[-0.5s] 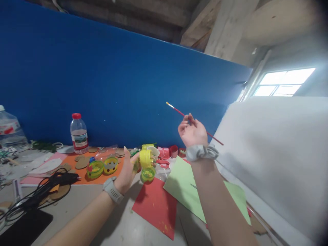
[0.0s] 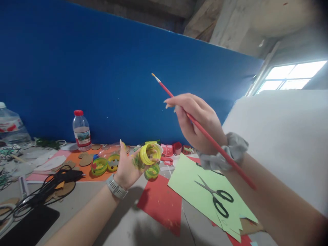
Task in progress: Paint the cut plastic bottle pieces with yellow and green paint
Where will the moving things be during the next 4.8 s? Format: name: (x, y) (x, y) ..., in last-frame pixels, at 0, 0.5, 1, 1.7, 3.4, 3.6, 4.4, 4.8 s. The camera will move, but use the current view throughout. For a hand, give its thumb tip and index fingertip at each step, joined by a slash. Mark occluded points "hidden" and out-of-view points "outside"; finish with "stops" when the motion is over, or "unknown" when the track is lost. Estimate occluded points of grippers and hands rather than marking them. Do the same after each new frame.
yellow painted plastic ring: (150, 154) (159, 164) (156, 193) (156, 197) (152, 195) (149, 191) (129, 182) (135, 186)
red-handled paintbrush: (201, 128) (231, 194) (221, 199) (205, 196) hidden hidden (220, 201) (217, 202)
left hand: (123, 140)/(153, 145) (144, 147)/(167, 155) (163, 231)/(168, 191) (168, 228)/(163, 205) (161, 224)/(156, 204) (156, 217)/(152, 197) (147, 194)/(136, 185) (150, 193)/(142, 184)
right hand: (180, 109)/(165, 107) (222, 177)/(216, 176) (211, 183)/(206, 176) (209, 197)/(202, 195) unknown

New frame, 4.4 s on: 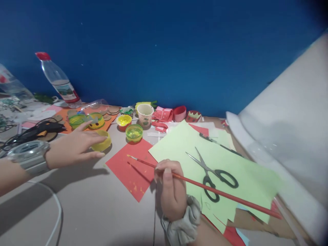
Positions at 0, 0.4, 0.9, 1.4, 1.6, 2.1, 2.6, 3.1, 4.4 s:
yellow painted plastic ring: (101, 141) (108, 146) stops
red-handled paintbrush: (197, 184) (193, 183) (184, 159) (158, 177) (142, 168) (165, 143) (160, 132) (161, 134) (159, 140)
left hand: (105, 154)/(106, 144) (111, 154)/(113, 145) (56, 118)/(97, 130) (63, 166)/(85, 140) (77, 167)/(90, 137) (83, 159)/(86, 127) (82, 150)/(84, 126) (80, 148)/(86, 124) (69, 160)/(81, 142)
right hand: (167, 168)/(158, 171) (162, 169)/(155, 172) (179, 153)/(168, 159) (153, 170)/(142, 167) (138, 163)/(127, 159) (156, 135)/(148, 135) (166, 125)/(161, 136) (165, 127)/(161, 135) (163, 131)/(163, 139)

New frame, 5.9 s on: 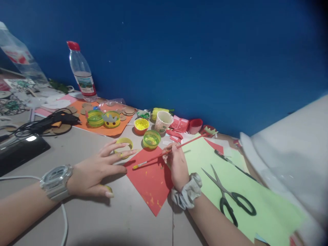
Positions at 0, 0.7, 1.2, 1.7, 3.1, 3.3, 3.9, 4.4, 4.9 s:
red-handled paintbrush: (169, 151) (169, 151) (175, 149) (177, 150) (182, 145) (189, 144) (186, 145) (208, 135) (186, 142)
right hand: (174, 143)/(168, 150) (171, 145)/(166, 150) (178, 141)/(174, 148) (178, 144)/(173, 152) (176, 144)/(175, 154) (181, 141)/(178, 150) (172, 147)/(172, 158) (187, 138)/(186, 149) (169, 144)/(169, 153)

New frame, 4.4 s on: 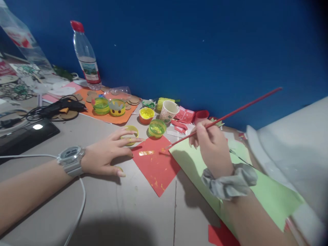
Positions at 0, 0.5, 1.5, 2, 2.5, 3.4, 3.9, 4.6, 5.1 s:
red-handled paintbrush: (218, 121) (194, 128) (206, 126) (195, 130) (192, 134) (206, 123) (199, 128) (198, 129) (186, 136)
right hand: (196, 124)/(193, 135) (177, 130)/(176, 139) (181, 135)/(182, 145) (177, 134)/(177, 147) (171, 136)/(169, 147) (184, 133)/(185, 145) (176, 135)/(176, 147) (176, 135)/(176, 147) (170, 136)/(168, 145)

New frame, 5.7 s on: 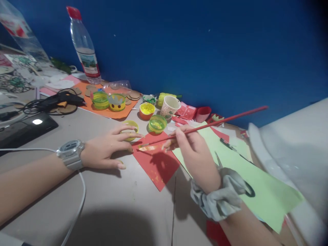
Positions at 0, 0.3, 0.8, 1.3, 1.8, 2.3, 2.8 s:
red-handled paintbrush: (197, 128) (197, 128) (211, 125) (193, 129) (206, 127) (217, 120) (217, 121)
right hand: (177, 127)/(174, 136) (173, 132)/(173, 144) (189, 125)/(182, 135) (175, 127)/(173, 139) (184, 124)/(180, 135) (191, 124)/(191, 142) (183, 129)/(187, 144)

